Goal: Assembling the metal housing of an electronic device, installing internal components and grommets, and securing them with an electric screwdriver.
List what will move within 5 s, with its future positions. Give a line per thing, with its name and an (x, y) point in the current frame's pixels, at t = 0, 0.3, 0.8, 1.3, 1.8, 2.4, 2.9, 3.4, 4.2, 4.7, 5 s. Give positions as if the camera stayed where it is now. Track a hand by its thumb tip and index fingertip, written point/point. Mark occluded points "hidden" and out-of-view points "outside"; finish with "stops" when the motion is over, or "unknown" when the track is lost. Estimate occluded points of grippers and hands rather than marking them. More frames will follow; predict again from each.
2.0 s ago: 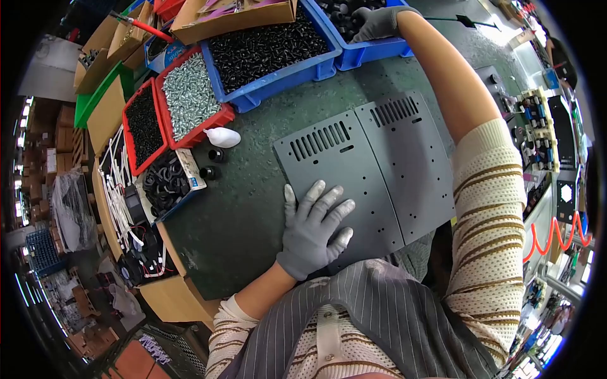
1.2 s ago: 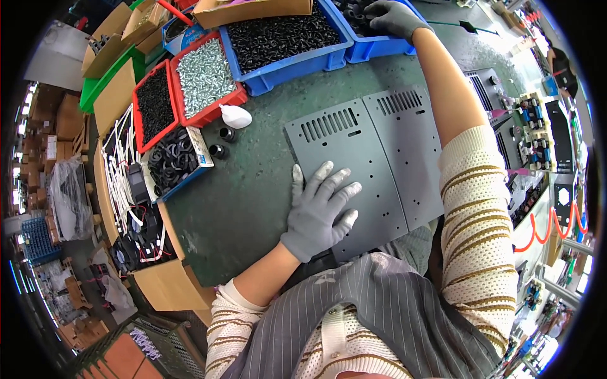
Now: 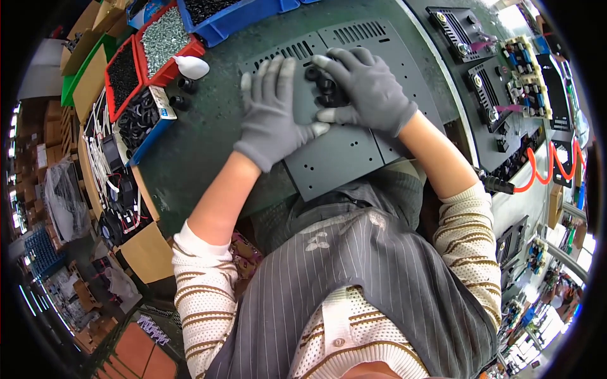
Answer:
pneumatic screwdriver: (495, 184) (495, 184) (495, 184) (495, 184) (495, 184) (469, 169) (466, 168) (481, 177) (533, 156) (530, 176) (533, 204)
handful of silver screws: hidden hidden hidden hidden hidden hidden (155, 40) (139, 42) (330, 148) (341, 149) (343, 157)
left hand: (326, 128)/(294, 61) (345, 113)/(343, 63) (313, 92)/(313, 77) (179, 87)/(173, 68) (173, 39)/(167, 29) (171, 47)/(174, 44) (150, 27)/(152, 25) (133, 29)/(137, 21) (334, 111)/(356, 118) (348, 115)/(369, 121) (351, 122)/(370, 130)
right hand: (328, 113)/(324, 61) (364, 122)/(371, 61) (392, 87)/(381, 63) (401, 95)/(395, 66) (449, 175)/(431, 169) (451, 177)/(461, 167) (449, 176)/(460, 163) (462, 176)/(476, 165) (499, 136)/(496, 91) (507, 163)/(505, 121) (498, 202)/(501, 145)

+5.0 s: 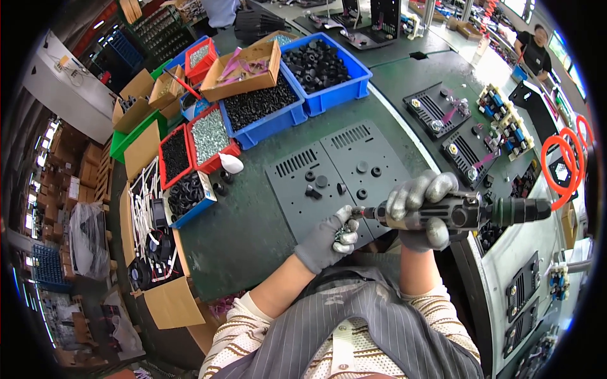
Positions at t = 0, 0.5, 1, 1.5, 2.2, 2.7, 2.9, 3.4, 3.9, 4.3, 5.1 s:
pneumatic screwdriver: (453, 211) (424, 178) (401, 149) (289, 124) (251, 132) (286, 129) (352, 118) (396, 160) (405, 160) (410, 140) (334, 99)
handful of silver screws: (341, 233) (341, 234) hidden hidden hidden hidden (271, 198) (310, 225) (319, 226) hidden hidden
black rubber foot: (310, 176) (310, 176) (310, 174) (276, 172) stops
black rubber foot: (322, 182) (322, 182) (322, 182) (322, 182) (322, 182) (322, 182) (322, 182) (322, 182) (322, 182) (324, 174) (315, 159)
left hand: (346, 206)/(361, 211) (337, 200)/(355, 210) (307, 179)/(310, 164) (283, 176)/(277, 164) (287, 172)/(281, 165) (269, 165)/(269, 159) (268, 176)/(281, 174) (310, 201)/(324, 195) (319, 199)/(337, 196) (330, 170)/(321, 168) (319, 161)/(314, 151)
right hand: (441, 228)/(439, 188) (453, 160)/(438, 152) (418, 126)/(399, 111) (284, 97)/(287, 87) (244, 130)/(247, 119) (277, 106)/(275, 89) (333, 123)/(326, 99) (392, 169)/(370, 135) (410, 166)/(383, 138) (413, 136)/(394, 120) (323, 89)/(329, 81)

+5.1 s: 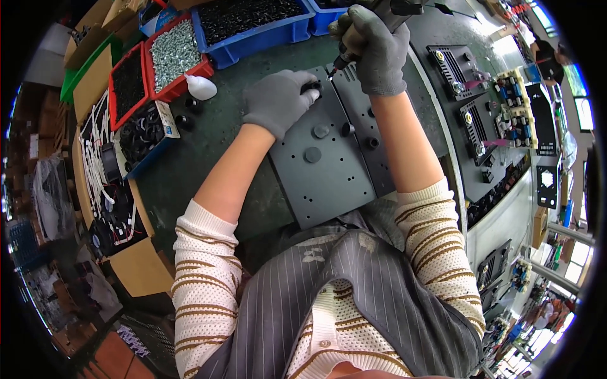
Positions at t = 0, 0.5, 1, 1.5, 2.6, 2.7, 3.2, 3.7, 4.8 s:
pneumatic screwdriver: (370, 24) (333, 19) (331, 32) (477, 145) (444, 74) (418, 55) (352, 24) outside (480, 134)
handful of silver screws: hidden hidden (272, 134) (317, 173) hidden hidden hidden hidden (317, 162)
black rubber foot: (348, 129) (348, 129) (348, 129) (348, 129) (334, 81) (335, 71) (336, 73) (315, 69) (351, 75)
left hand: (317, 93)/(311, 80) (319, 84)/(311, 73) (278, 108)/(289, 100) (325, 140)/(342, 136) (343, 95)/(335, 82) (340, 80)/(331, 68) (338, 78)/(331, 70) (316, 68)/(316, 61) (315, 132)/(336, 136)
right hand: (358, 8)/(365, 1) (311, 20)/(318, 16) (334, 23)/(337, 4) (480, 153)/(470, 96) (449, 68)/(439, 50) (426, 37)/(421, 27) (334, 14)/(343, 3) (330, 19)/outside (443, 142)/(447, 104)

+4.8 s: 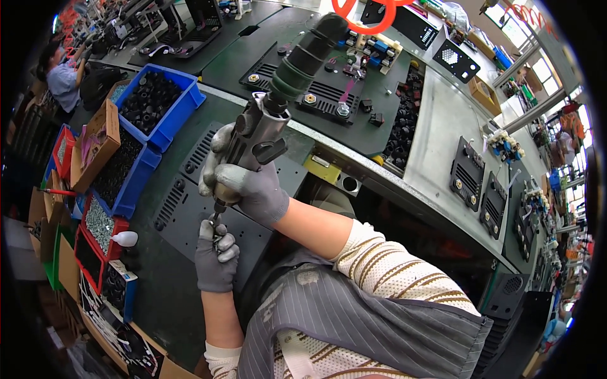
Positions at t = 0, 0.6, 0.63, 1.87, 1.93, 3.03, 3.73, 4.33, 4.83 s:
pneumatic screwdriver: (261, 128) (303, 161) (300, 165) (309, 130) (311, 124) (212, 71) (194, 72) (317, 126) (307, 139)
handful of silver screws: (217, 242) (238, 235) (241, 233) hidden hidden hidden hidden (209, 207) (230, 247)
black rubber foot: (225, 174) (225, 174) (225, 174) (225, 174) (225, 174) (221, 133) (221, 134) (215, 132) (215, 132)
left hand: (200, 223)/(215, 215) (229, 209)/(245, 208) (230, 209)/(246, 207) (225, 197)/(231, 192) (220, 188)/(221, 183) (224, 134)/(221, 129) (227, 136)/(219, 131) (206, 179)/(217, 172) (220, 230)/(229, 216)
right hand: (221, 176)/(215, 143) (278, 191)/(263, 150) (282, 192)/(264, 150) (314, 115)/(298, 108) (313, 111)/(298, 104) (198, 82)/(203, 71) (186, 100)/(190, 82) (295, 153)/(288, 128) (284, 165)/(272, 138)

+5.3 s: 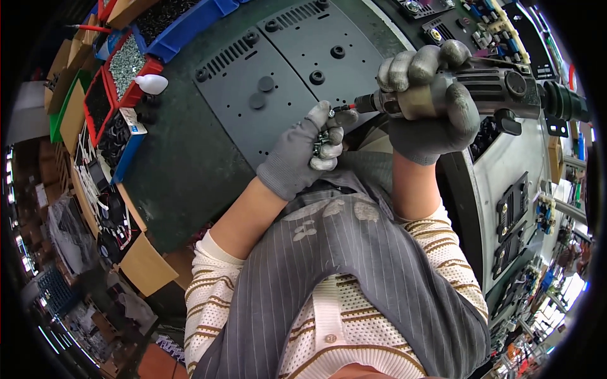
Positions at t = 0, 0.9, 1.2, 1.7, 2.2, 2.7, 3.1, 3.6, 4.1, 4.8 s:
pneumatic screwdriver: (465, 95) (492, 89) (486, 68) (459, 49) (477, 71) (463, 101) (463, 86) (465, 89) (407, 56) (449, 51)
handful of silver screws: (321, 141) hidden hidden hidden (291, 103) (317, 140) (323, 144) hidden hidden (277, 118)
black rubber foot: (338, 52) (360, 59) (398, 92) (398, 92) (398, 92) hidden hidden hidden hidden hidden
black rubber foot: (317, 78) (317, 78) (317, 78) (317, 78) (317, 78) (317, 78) (317, 78) (338, 113) (348, 121) (347, 120)
left hand: (322, 101)/(351, 119) (359, 67)/(351, 53) (398, 99)/(393, 86) (374, 62)/(371, 54) (298, 72)/(309, 65) (323, 105)/(346, 105) (331, 103)/(348, 98) (338, 116)/(336, 99) (351, 129)/(341, 113) (276, 87)/(296, 81)
right hand: (470, 104)/(453, 45) (495, 85)/(487, 59) (467, 63)/(466, 40) (433, 54)/(427, 37) (488, 70)/(476, 28) (476, 115)/(459, 45) (479, 84)/(463, 50) (452, 90)/(446, 51) (357, 84)/(356, 52) (434, 66)/(406, 16)

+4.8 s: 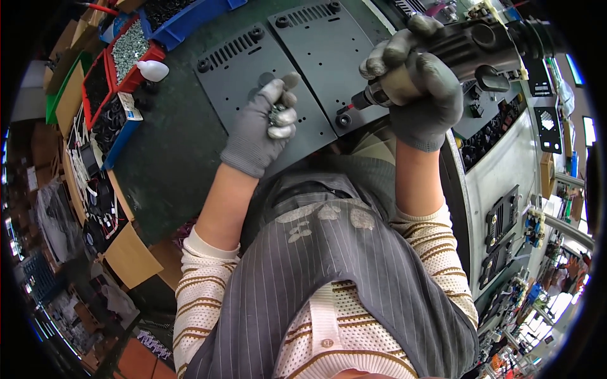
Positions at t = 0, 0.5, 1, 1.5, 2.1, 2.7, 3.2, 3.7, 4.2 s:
pneumatic screwdriver: (451, 57) (430, 72) (431, 88) (440, 88) (444, 95) (437, 89) (444, 97) (400, 85) (389, 72)
handful of silver screws: (275, 113) (282, 135) (291, 138) hidden hidden hidden hidden hidden (271, 127)
black rubber foot: (267, 80) (267, 80) (267, 80) (269, 78) (267, 85) (295, 110) (320, 133) stops
left hand: (277, 82)/(297, 78) (287, 103)/(309, 94) (299, 107)/(321, 102) (281, 74)/(273, 67) (281, 91)/(276, 76) (287, 59)/(281, 56) (321, 138)/(321, 117) (330, 142)/(324, 127) (278, 101)/(291, 92)
right hand: (435, 69)/(412, 21) (434, 83)/(411, 19) (414, 105)/(418, 48) (461, 84)/(445, 51) (453, 98)/(441, 55) (441, 93)/(429, 55) (434, 100)/(426, 60) (341, 113)/(347, 70) (329, 110)/(333, 68)

